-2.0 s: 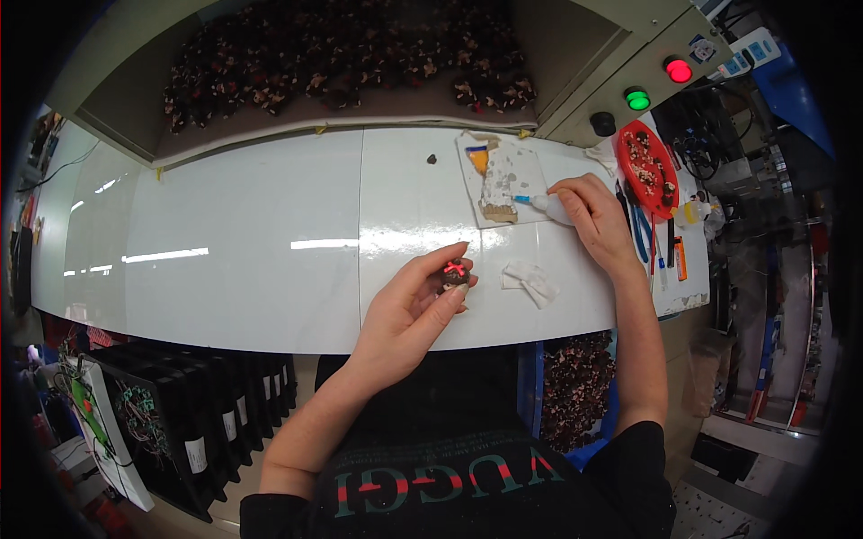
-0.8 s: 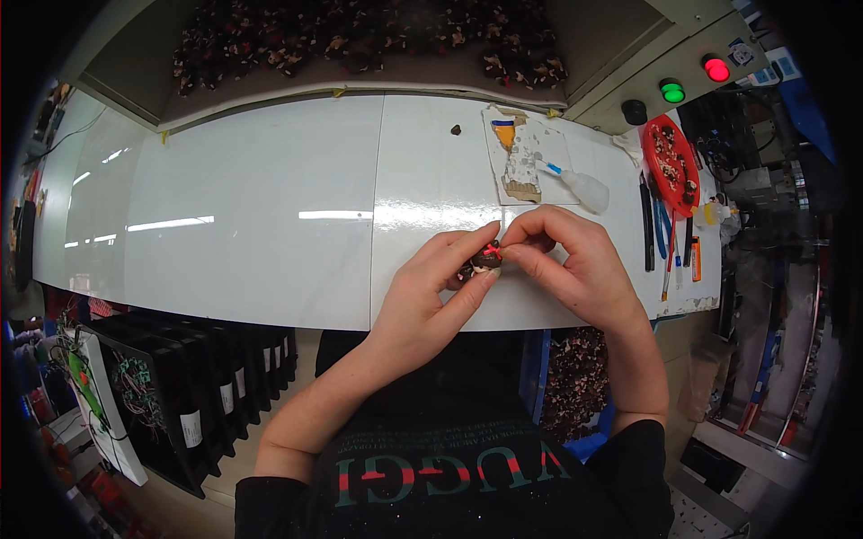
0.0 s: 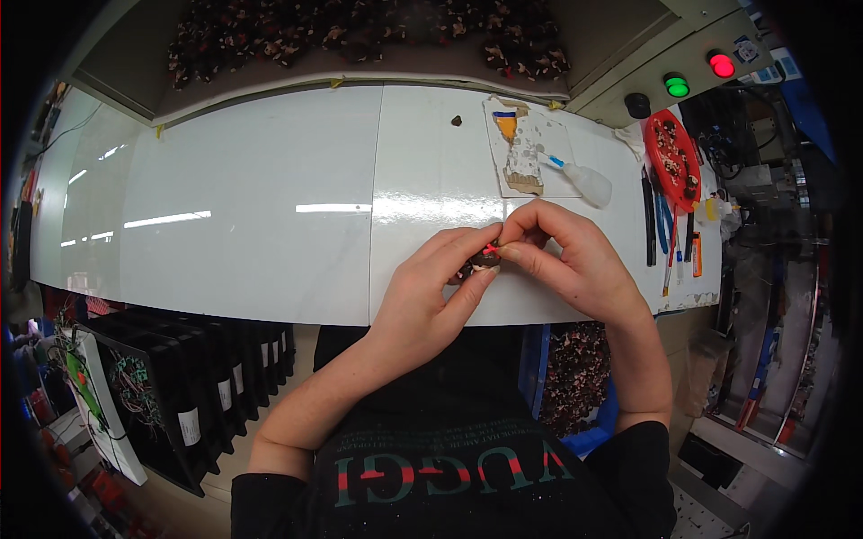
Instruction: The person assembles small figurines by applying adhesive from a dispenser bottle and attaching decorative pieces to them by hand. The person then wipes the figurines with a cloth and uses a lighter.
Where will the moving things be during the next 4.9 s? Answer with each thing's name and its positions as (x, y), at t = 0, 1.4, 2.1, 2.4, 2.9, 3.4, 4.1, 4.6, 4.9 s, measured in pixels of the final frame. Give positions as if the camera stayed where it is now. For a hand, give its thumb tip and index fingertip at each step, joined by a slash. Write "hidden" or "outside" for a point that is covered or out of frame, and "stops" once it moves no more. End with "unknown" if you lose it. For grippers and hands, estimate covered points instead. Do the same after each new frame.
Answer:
right hand: (509, 253)/(508, 242) (509, 255)/(511, 243) (510, 256)/(510, 242) (509, 256)/(509, 242) (510, 253)/(512, 241) (508, 254)/(513, 240) (497, 282)/(507, 246) (490, 283)/(510, 261) (490, 283)/(517, 255)

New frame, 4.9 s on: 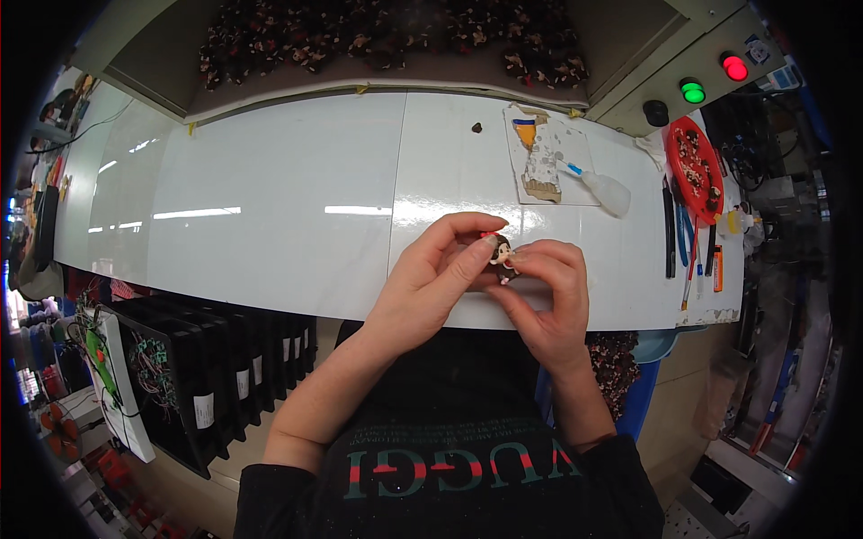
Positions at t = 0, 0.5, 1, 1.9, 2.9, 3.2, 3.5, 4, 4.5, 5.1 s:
small brown monkey figurine with red bow: (500, 256) (506, 267) (517, 272) (518, 276) (520, 282) (524, 285) (503, 272) stops
translucent glue bottle with blue nozzle: (605, 191) (605, 191) (605, 191) (605, 191) (605, 191) (605, 191) (605, 191) (603, 196) (608, 276) (594, 285)
left hand: (480, 240)/(498, 222) (486, 251)/(507, 236) (501, 254)/(519, 245) (523, 298)/(532, 249) (525, 303)/(524, 268) (529, 304)/(531, 268) (511, 291)/(517, 257) (513, 295)/(517, 256) stops
right hand: (495, 286)/(520, 259) (491, 295)/(527, 258) (496, 301)/(535, 266) (500, 291)/(538, 271) (503, 292)/(539, 264) (506, 293)/(539, 266) (587, 249)/(616, 198) (595, 207)/(606, 185) (591, 298)/(598, 267) (573, 309)/(587, 273)

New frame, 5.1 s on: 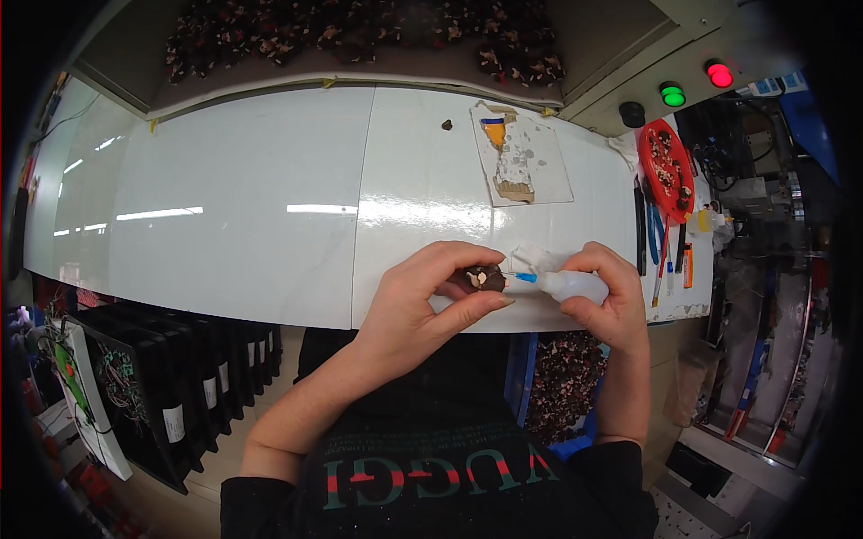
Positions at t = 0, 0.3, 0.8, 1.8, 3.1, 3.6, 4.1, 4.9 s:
small brown monkey figurine with red bow: (485, 279) (484, 278) (482, 276) (490, 278) (501, 285) (504, 289) stops
translucent glue bottle with blue nozzle: (570, 286) (569, 285) (564, 192) (568, 180) stops
right hand: (552, 311)/(565, 274) (549, 309)/(562, 273) (575, 196)/(573, 179) (527, 288)/(545, 250) (485, 297)/(524, 269) (491, 304)/(526, 273) (492, 305)/(527, 278) (497, 305)/(531, 280)

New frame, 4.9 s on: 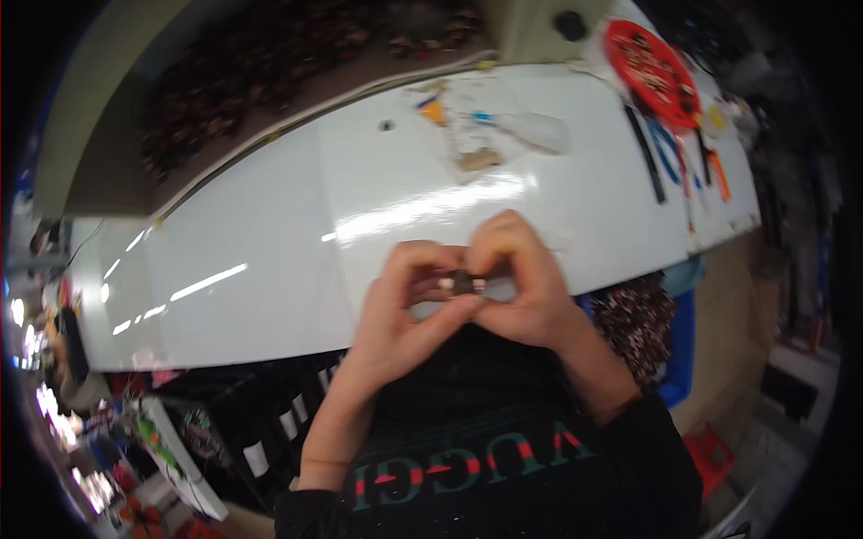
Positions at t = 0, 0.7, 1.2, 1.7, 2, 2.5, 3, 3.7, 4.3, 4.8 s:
small brown monkey figurine with red bow: (462, 283) (474, 281) (469, 275) (468, 277) (465, 280) (459, 281) (458, 284) (485, 280) hidden hidden
left hand: (473, 303)/(449, 261) (490, 303)/(449, 238) (484, 312)/(439, 230) (482, 311)/(440, 233) stops
right hand: (461, 297)/(478, 264) (470, 303)/(493, 265) (454, 294)/(488, 256) (451, 297)/(487, 257) (449, 298)/(484, 261) (447, 300)/(475, 267) (445, 300)/(475, 268) (480, 300)/(520, 269) (650, 331)/(655, 322) (624, 122)/(627, 112)

